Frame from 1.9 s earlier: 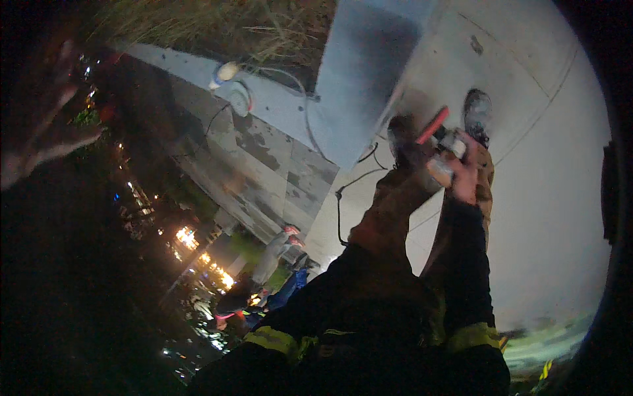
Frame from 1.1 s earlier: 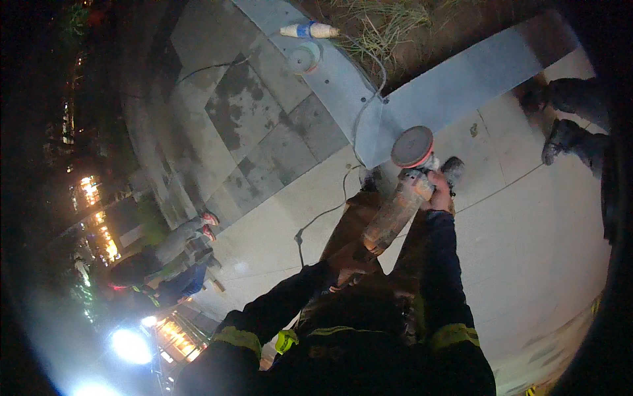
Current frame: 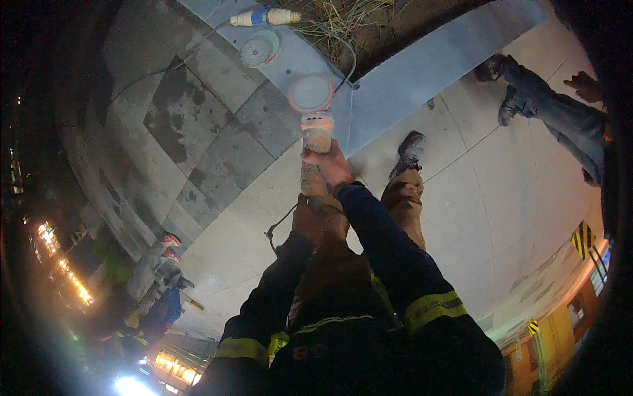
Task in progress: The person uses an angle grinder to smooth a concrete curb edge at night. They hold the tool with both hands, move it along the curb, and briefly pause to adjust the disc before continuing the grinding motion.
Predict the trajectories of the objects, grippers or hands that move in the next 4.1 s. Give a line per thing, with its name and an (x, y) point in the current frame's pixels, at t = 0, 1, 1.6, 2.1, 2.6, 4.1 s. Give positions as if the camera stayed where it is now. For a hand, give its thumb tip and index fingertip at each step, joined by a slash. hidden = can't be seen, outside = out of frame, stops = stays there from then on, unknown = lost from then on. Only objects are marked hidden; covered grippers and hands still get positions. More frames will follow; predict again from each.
angle grinder with red backing plate: (315, 148) (306, 157) (251, 272) (262, 290) (291, 263) (264, 241)
worn grey polishing pad: (311, 93) (311, 87) (207, 211) (201, 265) (251, 221) (235, 189)
black power cord: (269, 234) (269, 234) hidden hidden (402, 275) (425, 245)
left hand: (328, 208)/(311, 194) (302, 245)/(299, 218) (231, 262)/(251, 229) (226, 290)/(248, 245) (266, 254)/(310, 224) (240, 216)/(289, 206)
right hand: (304, 154)/(317, 141) (288, 182)/(303, 148) (240, 313)/(255, 264) (401, 345)/(391, 310) (447, 268)/(448, 266) (454, 241)/(455, 238)

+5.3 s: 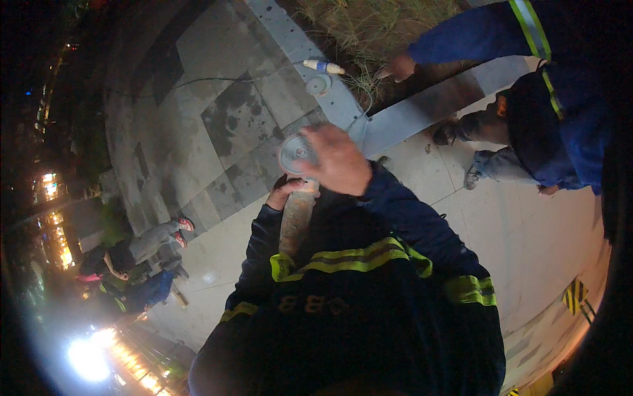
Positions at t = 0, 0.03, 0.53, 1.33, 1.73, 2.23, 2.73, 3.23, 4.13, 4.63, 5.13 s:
angle grinder with red backing plate: (299, 203) (298, 205) (278, 180) (264, 177) (262, 182) (261, 181) (267, 180) (267, 178) (267, 166) (254, 208) (259, 215)
worn grey polishing pad: (296, 155) (292, 154) (287, 135) (252, 132) (251, 136) (249, 135) (259, 135) (263, 131) outside (329, 68) (334, 106)
yellow-backed polishing pad: (316, 86) (316, 86) (316, 86) (316, 86) (316, 86) (316, 86) (316, 86) (316, 86) (316, 86) (316, 86) (332, 84)
left hand: (294, 181)/(307, 173) (295, 181)/(307, 172) (283, 160)/(288, 147) (271, 162)/(281, 154) (269, 161)/(279, 151) (267, 160)/(278, 150) (273, 161)/(282, 151) (271, 158)/(281, 153) (267, 153)/(274, 152) (254, 198)/(265, 197) (258, 200)/(272, 200)
right hand: (303, 160)/(309, 128) (292, 165)/(297, 130) (286, 122)/(298, 99) (252, 146)/(254, 120) (264, 155)/(248, 125) (268, 149)/(248, 127) (267, 138)/(261, 122) (277, 122)/(286, 117) outside (331, 105)/(341, 95) (335, 84)/(338, 79)

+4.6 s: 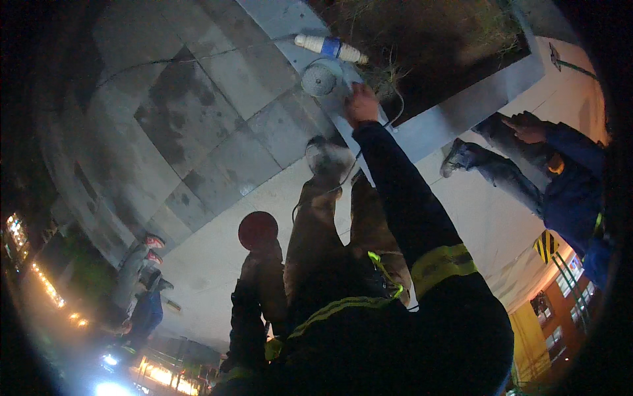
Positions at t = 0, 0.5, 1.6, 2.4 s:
angle grinder with red backing plate: (265, 269) (275, 277) (309, 268) (322, 272)
worn grey polishing pad: (419, 106) (349, 109) hidden hidden
yellow-backed polishing pad: (318, 80) (349, 77) outside outside
left hand: (261, 259)/(271, 247) (269, 262)/(281, 249) (319, 265)/(321, 227) (331, 254)/(342, 223)
right hand: (338, 102)/(351, 85) (351, 75)/(353, 65) (460, 361)/(479, 330) (384, 297)/(375, 299)

